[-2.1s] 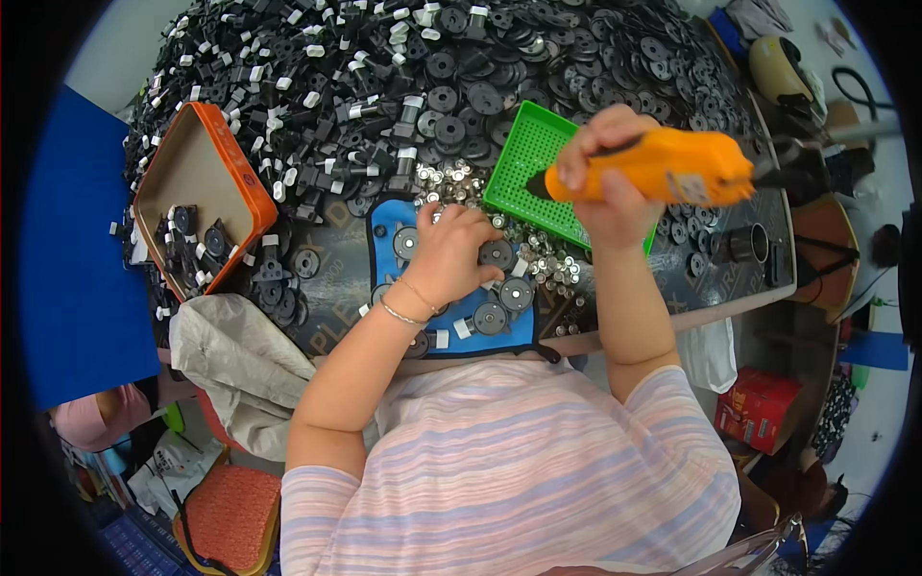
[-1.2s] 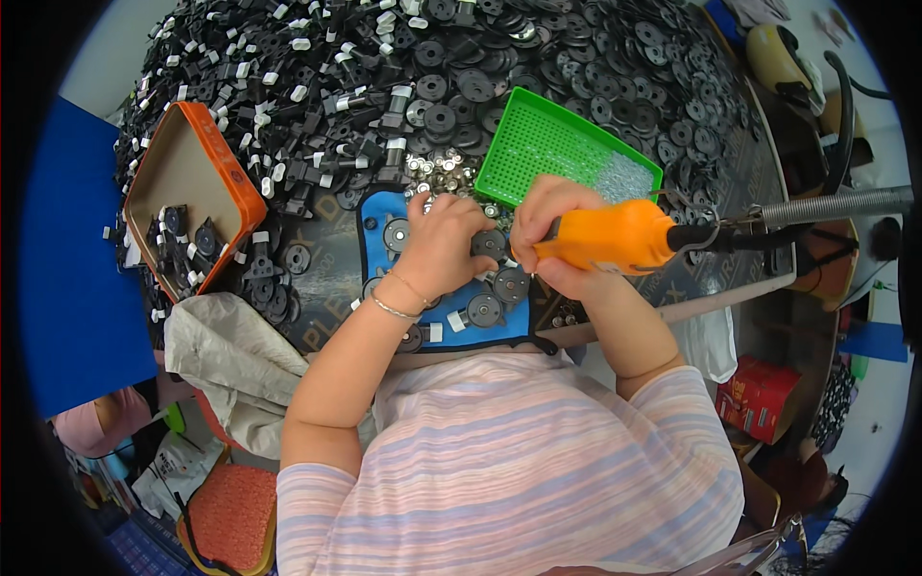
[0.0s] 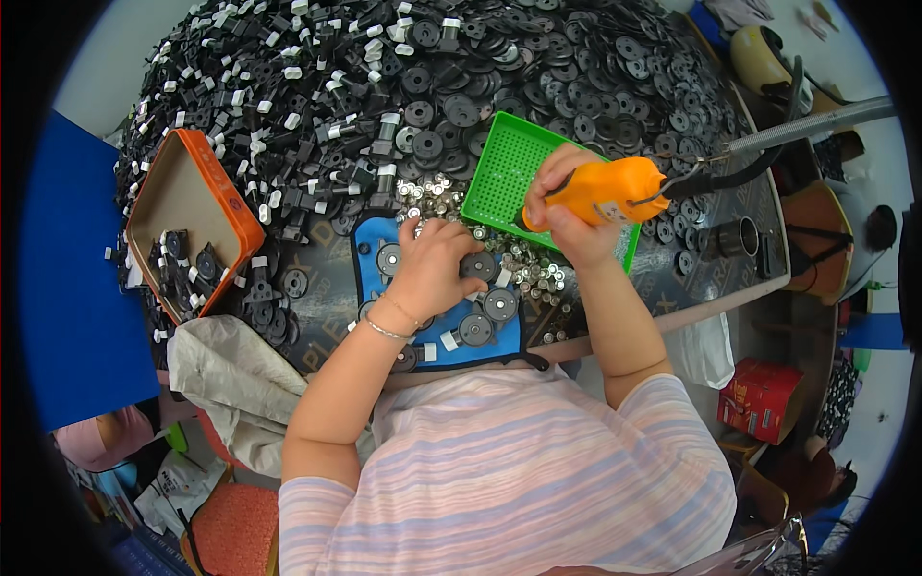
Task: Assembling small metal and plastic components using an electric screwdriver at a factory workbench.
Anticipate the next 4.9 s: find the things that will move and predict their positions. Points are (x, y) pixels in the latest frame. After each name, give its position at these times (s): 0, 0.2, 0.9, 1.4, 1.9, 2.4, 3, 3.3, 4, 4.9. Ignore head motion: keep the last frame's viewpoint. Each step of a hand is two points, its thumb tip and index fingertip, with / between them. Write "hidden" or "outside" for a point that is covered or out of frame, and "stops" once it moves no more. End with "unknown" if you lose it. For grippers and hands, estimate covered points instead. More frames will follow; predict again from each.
orange electric screwdriver: (602, 193) (629, 199) (554, 249) (646, 202) (626, 198) (622, 200) (610, 313) (579, 332) (568, 333) (645, 212)
left hand: (479, 289)/(477, 252) (478, 289)/(476, 252) (479, 282)/(474, 254) (479, 289)/(481, 251) (476, 289)/(480, 250) (481, 301)/(493, 270) (480, 348)/(466, 316) (483, 342)/(468, 317) (484, 337)/(469, 314) (484, 328)/(474, 293)
right hand: (541, 214)/(549, 181) (571, 218)/(572, 178) (483, 287)/(481, 253) (587, 231)/(582, 185) (576, 220)/(575, 186) (563, 221)/(570, 191) (540, 362)/(530, 316) (514, 382)/(505, 339) (516, 388)/(502, 350) (592, 223)/(597, 195)

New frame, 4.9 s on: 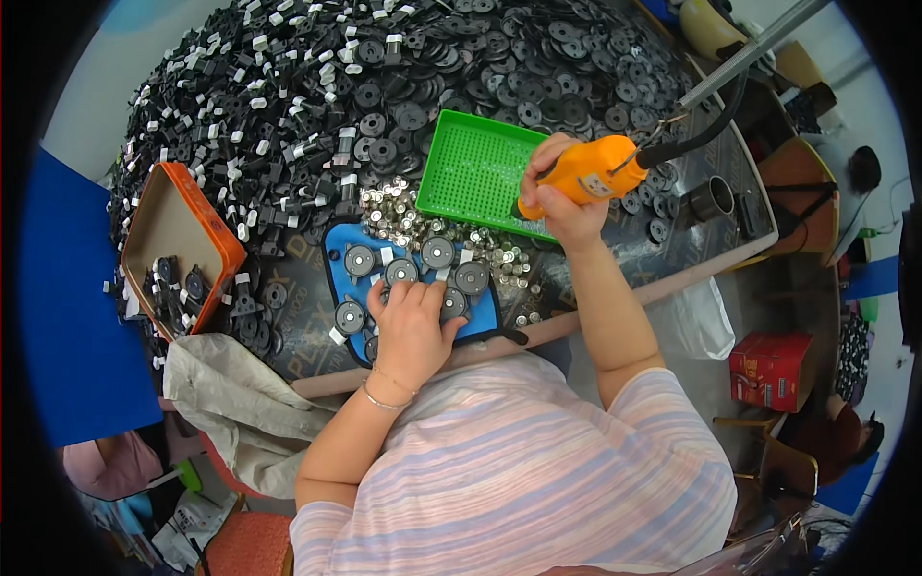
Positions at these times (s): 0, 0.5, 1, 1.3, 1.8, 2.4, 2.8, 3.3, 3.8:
orange electric screwdriver: (586, 173) (622, 196) (509, 273) (514, 269) (544, 276) (559, 277) (561, 287) (520, 282) (509, 295)
left hand: (458, 321)/(442, 286) (460, 321)/(445, 287) (461, 317)/(448, 293) (461, 320)/(448, 293) (444, 317)/(439, 313) (437, 316)/(433, 315) (442, 318)/(434, 314) (462, 320)/(441, 293) (463, 318)/(445, 299)
right hand: (535, 193)/(536, 165) (582, 217)/(569, 175) (447, 325)/(436, 287) (452, 329)/(443, 290) (494, 329)/(476, 285) (527, 322)/(503, 274) (526, 332)/(504, 283) (453, 331)/(451, 287) (442, 343)/(437, 304)

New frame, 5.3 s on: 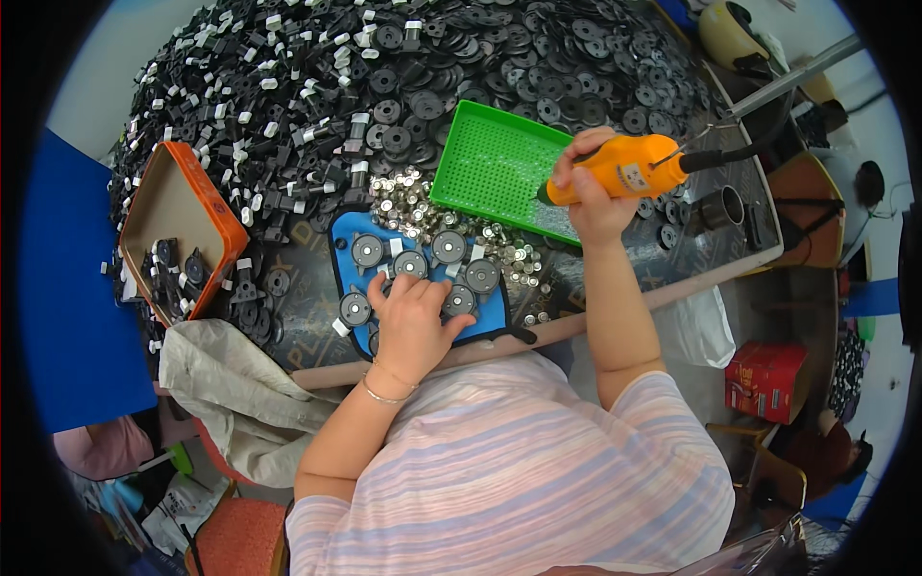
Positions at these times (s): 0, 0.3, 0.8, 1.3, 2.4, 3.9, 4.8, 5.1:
orange electric screwdriver: (619, 168) (616, 167) (584, 254) (472, 274) (496, 272) (424, 255) (568, 103) (570, 103)
left hand: (466, 321)/(448, 290) (467, 321)/(449, 290) (426, 349)/(390, 304) (419, 315)/(389, 285) (416, 302)/(408, 302) (419, 306)/(395, 282) (421, 313)/(396, 285) (419, 320)/(396, 288)
right hand: (571, 172)/(579, 147) (570, 172)/(576, 148) (564, 289)/(541, 242) (408, 321)/(400, 284) (457, 321)/(436, 268) (391, 324)/(378, 288) (524, 103)/(541, 85) (524, 101)/(538, 85)

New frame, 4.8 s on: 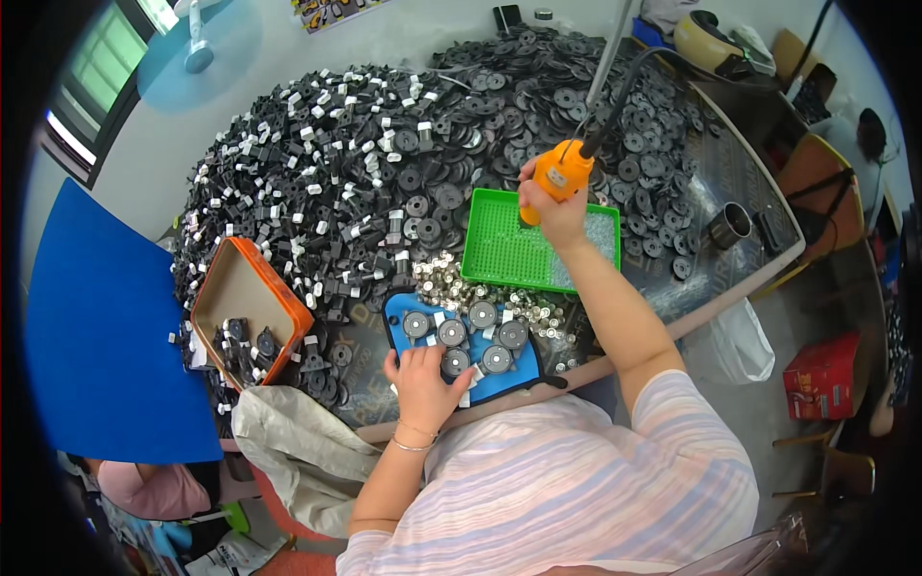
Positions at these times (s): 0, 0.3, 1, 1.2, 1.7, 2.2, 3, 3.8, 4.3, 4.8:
orange electric screwdriver: (558, 176) (559, 175) (495, 319) (485, 326) (476, 341) (533, 315) (593, 195) (502, 337) (467, 370) (467, 378)
left hand: (469, 373)/(444, 352) (467, 380)/(444, 354) (470, 372)/(457, 342) (472, 373)/(459, 345) (470, 374)/(460, 349) (472, 377)/(459, 347) (472, 375)/(458, 346) (462, 415)/(443, 381) (466, 409)/(449, 380) (466, 408)/(451, 381)
right hand: (522, 185)/(533, 165) (521, 183)/(530, 167) (463, 371)/(449, 337) (450, 375)/(437, 344) (442, 389)/(433, 364) (532, 376)/(495, 359) (561, 197)/(567, 181) (490, 377)/(467, 348) (440, 412)/(429, 394) (442, 433)/(427, 406)

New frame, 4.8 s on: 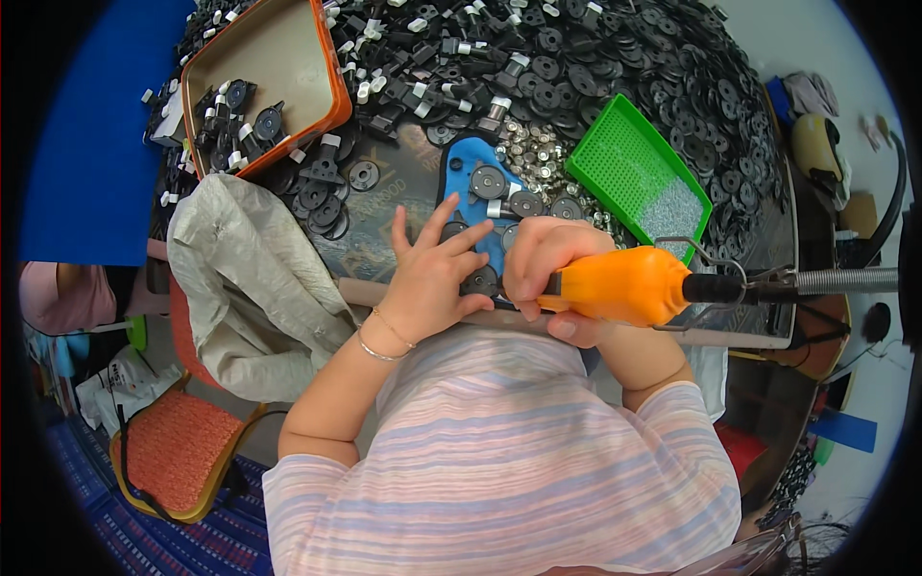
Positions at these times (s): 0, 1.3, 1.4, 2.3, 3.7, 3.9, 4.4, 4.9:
orange electric screwdriver: (617, 285) (734, 184) (733, 182) (672, 280) (735, 172) (731, 169) (744, 175) (608, 208)
black disc assembly with white tab: (480, 282) (518, 268) stops
left hand: (482, 304)/(483, 266) (530, 291)/(510, 251) (529, 294)/(509, 251) (518, 296)/(511, 249) (516, 297)/(504, 250) unknown
right hand: (545, 342)/(525, 295) (715, 166)/(720, 151) (713, 163)/(718, 149) (618, 312)/(599, 265) (714, 150)/(719, 137) (710, 149)/(714, 136) (732, 154)/(732, 144) (550, 237)/(532, 192)

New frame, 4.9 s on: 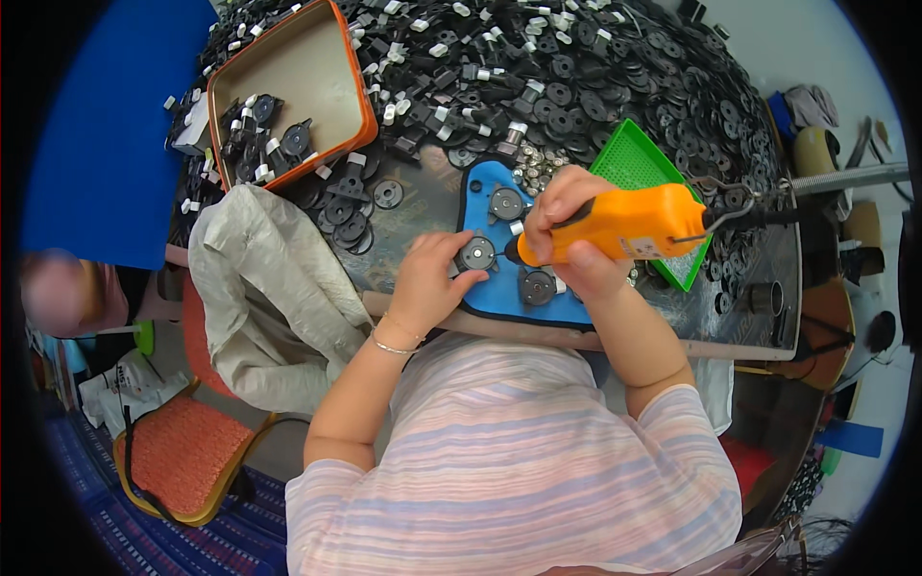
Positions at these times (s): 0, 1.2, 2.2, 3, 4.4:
orange electric screwdriver: (619, 226) (735, 195) (744, 206) (582, 210) (748, 331)
left hand: (482, 277)/(468, 235) (472, 274)/(462, 236) (486, 275)/(472, 236) (495, 275)/(482, 236) (542, 293)/(548, 238)
right hand: (569, 252)/(552, 213) (715, 173)/(724, 162) (735, 199)/(724, 174) (519, 243)/(508, 208) (737, 333)/(739, 306)

